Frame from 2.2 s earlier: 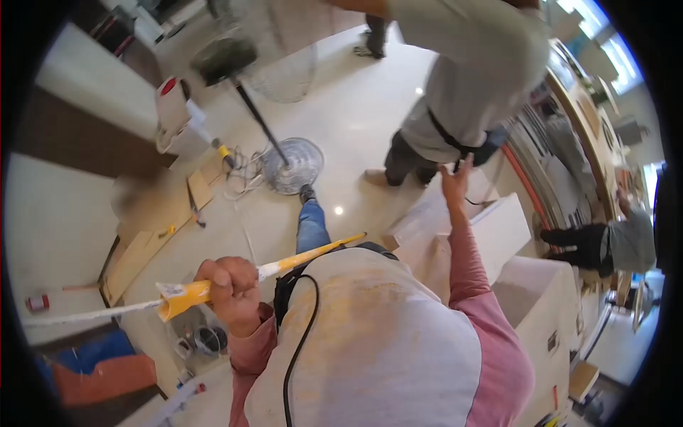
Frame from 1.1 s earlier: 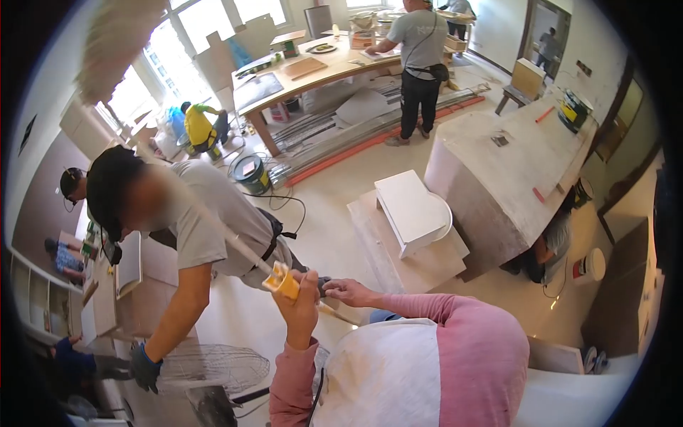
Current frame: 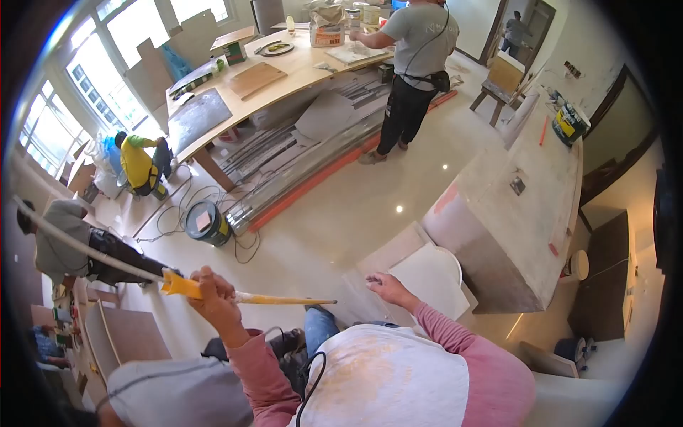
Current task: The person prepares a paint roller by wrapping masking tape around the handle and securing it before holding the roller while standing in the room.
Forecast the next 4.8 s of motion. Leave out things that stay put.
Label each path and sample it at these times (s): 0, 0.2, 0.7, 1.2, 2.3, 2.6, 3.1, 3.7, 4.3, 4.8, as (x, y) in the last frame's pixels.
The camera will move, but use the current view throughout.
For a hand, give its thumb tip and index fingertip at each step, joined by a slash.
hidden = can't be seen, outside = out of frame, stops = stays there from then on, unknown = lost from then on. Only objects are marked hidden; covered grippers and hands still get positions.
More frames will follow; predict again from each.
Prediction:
paint roller with yellow handle and extension pole: (187, 287) (156, 243) (146, 165) (228, 74) (489, 38) (514, 46) (520, 52) (483, 26) (445, 21) (443, 20)
left hand: (203, 267)/(207, 283) (170, 227)/(176, 240) (159, 152)/(161, 164) (245, 72)/(242, 82) (489, 28)/(489, 33) (512, 39)/(511, 43) (518, 42)/(516, 43) (486, 26)/(484, 27) (448, 21)/(446, 23) (444, 19)/(443, 23)
right hand: (367, 286)/(367, 279) (351, 255)/(352, 250) (335, 205)/(342, 204) (362, 238)/(367, 243) (479, 53)/(480, 55) (501, 57)/(501, 57) (504, 62)/(504, 63) (485, 46)/(485, 46) (442, 29)/(440, 27) (432, 33)/(430, 31)

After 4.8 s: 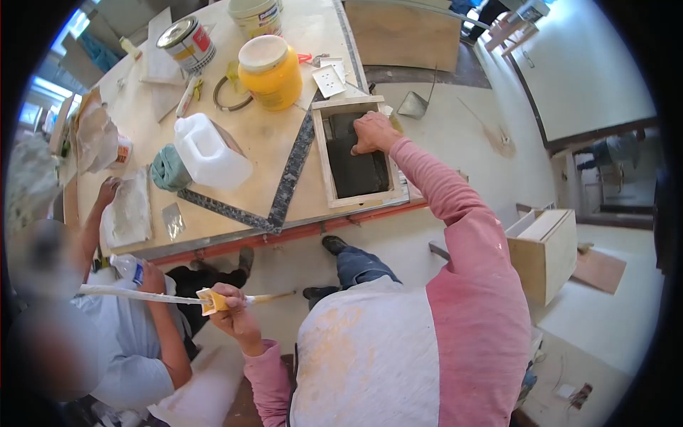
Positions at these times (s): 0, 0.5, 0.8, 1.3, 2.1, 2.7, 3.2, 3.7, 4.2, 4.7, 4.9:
paint roller with yellow handle and extension pole: (217, 302) (222, 323) (222, 332) (219, 365) (215, 352) (232, 402) (241, 420) outside outside outside outside
stack of dark sandpaper sheets: (355, 158) (375, 130) (375, 131) (353, 149) (352, 148) (352, 148) (352, 148) (352, 148) (352, 148) (352, 148) hidden
left hand: (229, 297)/(232, 297) (235, 317)/(238, 315) (237, 329)/(238, 324) (230, 361)/(232, 352) (221, 353)/(220, 347) (214, 400)/(230, 398) (225, 410)/(237, 416) (227, 416)/(237, 420) outside outside outside
right hand: (356, 153)/(364, 136) (373, 115)/(375, 98) (376, 116)/(378, 102) (359, 136)/(358, 115) (255, 358)/(238, 346) (262, 389)/(262, 382) (268, 396)/(264, 393) (268, 408)/(264, 402) (264, 422)/(253, 415) outside outside

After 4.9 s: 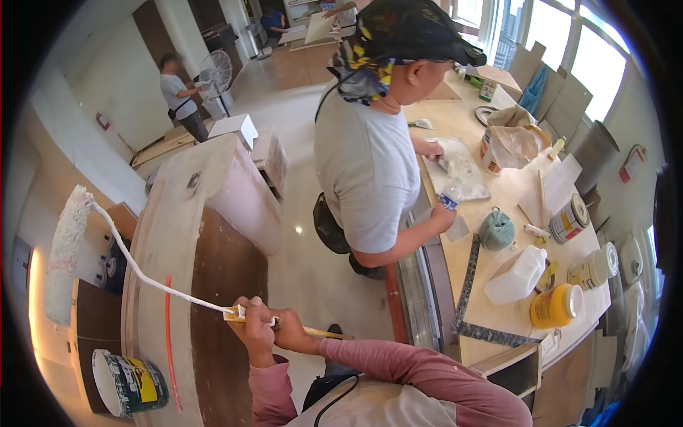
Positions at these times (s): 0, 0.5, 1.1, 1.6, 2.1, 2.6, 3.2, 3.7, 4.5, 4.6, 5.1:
paint roller with yellow handle and extension pole: (237, 314) (220, 318) (170, 206) (188, 132) (207, 88) (227, 63) (257, 38) (251, 32) (250, 26) (246, 28) (230, 37)
strip of used white tape: hidden hidden (190, 226) (198, 149) (215, 98) (233, 69) (266, 42) (261, 35) (260, 31) (258, 31) (242, 37)
left hand: (255, 301)/(251, 317) (234, 311)/(230, 322) (174, 220)/(187, 209) (192, 150)/(200, 142) (209, 100)/(215, 94) (230, 68)/(236, 68) (257, 42)/(265, 42) (253, 34)/(257, 35) (254, 26)/(254, 27) (251, 28)/(250, 29) (235, 37)/(234, 38)
right hand: (259, 328)/(262, 322) (250, 337)/(252, 334) (188, 235)/(186, 222) (199, 155)/(200, 143) (218, 96)/(218, 91) (239, 68)/(238, 69) (269, 39)/(269, 42) (266, 31)/(266, 33) (261, 29)/(261, 30) (256, 31)/(258, 30) (243, 37)/(243, 37)

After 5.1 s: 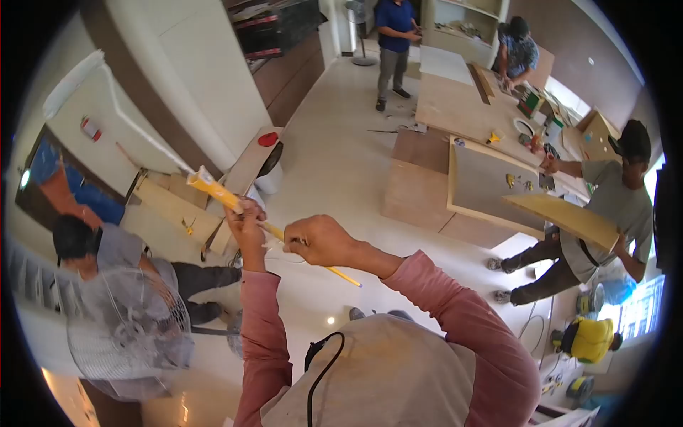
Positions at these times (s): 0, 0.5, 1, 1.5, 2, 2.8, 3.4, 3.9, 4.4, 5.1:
paint roller with yellow handle and extension pole: (217, 192) (229, 101) (251, 51) (274, 29) (304, 7) outside (401, 1) (426, 6) (437, 8) (446, 18)
strip of used white tape: (284, 243) (375, 151) (373, 98) (385, 62) hidden hidden hidden hidden hidden hidden
left hand: (249, 201)/(243, 197) (234, 108)/(244, 107) (257, 54)/(262, 57) (277, 30)/(282, 33) (306, 8)/(310, 11) outside/(358, 0) (399, 1)/(403, 4) (422, 15)/(425, 15) (432, 17)/(433, 17) (443, 27)/(444, 28)
right hand: (290, 249)/(295, 243) (379, 152)/(378, 157) (374, 97)/(373, 103) (387, 60)/(383, 64) (408, 72)/(403, 75) (416, 54)/(417, 56) (408, 19)/(411, 20) (422, 0)/(421, 3) (432, 2)/(431, 4) (442, 10)/(441, 12)

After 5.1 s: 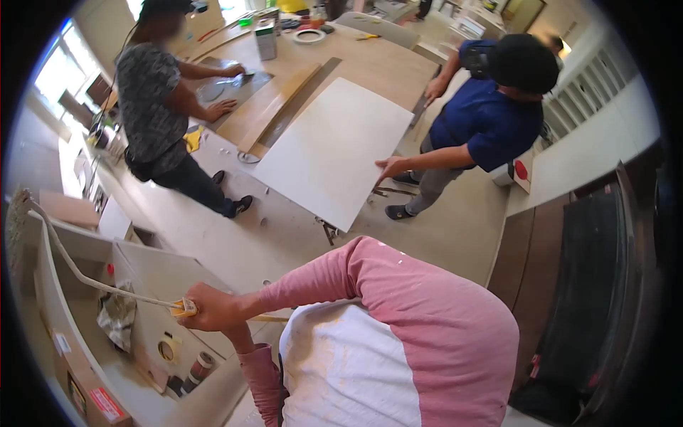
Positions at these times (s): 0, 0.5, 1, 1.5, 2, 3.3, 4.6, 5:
paint roller with yellow handle and extension pole: (187, 309) (198, 392) (193, 396) (162, 318) (194, 278) (218, 306) (204, 311) (197, 317)
roll of cream masking tape: (168, 350) (168, 350) (168, 351) (188, 275) (239, 302) (253, 337) (242, 327) (236, 319)
left hand: (219, 305)/(213, 302) (209, 391)/(204, 373) (198, 392)/(197, 377) (178, 325)/(175, 313) (214, 303)/(200, 288) (232, 336)/(225, 319) (205, 331)/(215, 330) (196, 332)/(211, 330)
right hand: (185, 323)/(196, 315) (153, 320)/(155, 319) (170, 351)/(166, 351) (190, 274)/(191, 277) (244, 320)/(247, 309) (258, 357)/(262, 345) (240, 346)/(237, 335) (228, 336)/(224, 329)

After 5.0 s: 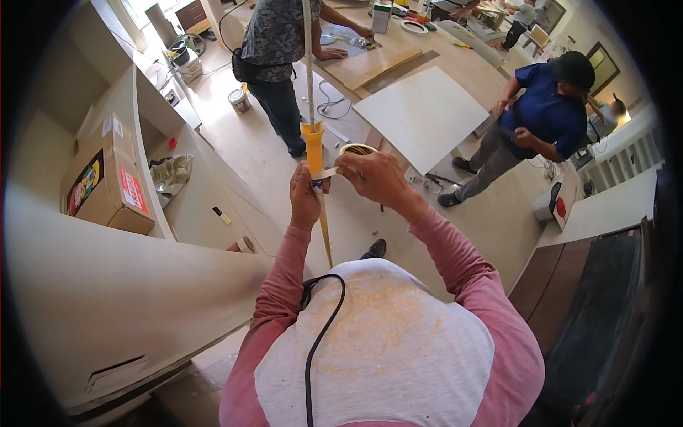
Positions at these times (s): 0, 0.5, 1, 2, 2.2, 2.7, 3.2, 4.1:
paint roller with yellow handle and extension pole: (314, 149) (299, 151) (314, 158) (320, 153) (316, 149) (305, 145) (309, 144) (299, 145)
roll of cream masking tape: (357, 158) (352, 162) (339, 153) (350, 170) (347, 170) (334, 165) (341, 152) (337, 155)
left hand: (301, 165)/(318, 169) (289, 167)/(306, 169) (303, 166)/(325, 170) (321, 174)/(319, 173) (327, 175)/(319, 167) (306, 173)/(318, 170) (304, 168)/(320, 168) (290, 166)/(308, 162)
right hand: (343, 169)/(342, 162) (333, 179)/(334, 178) (329, 171)/(324, 165) (338, 176)/(337, 169) (338, 179)/(339, 169) (330, 163)/(334, 159) (327, 166)/(330, 161) (320, 168)/(318, 165)

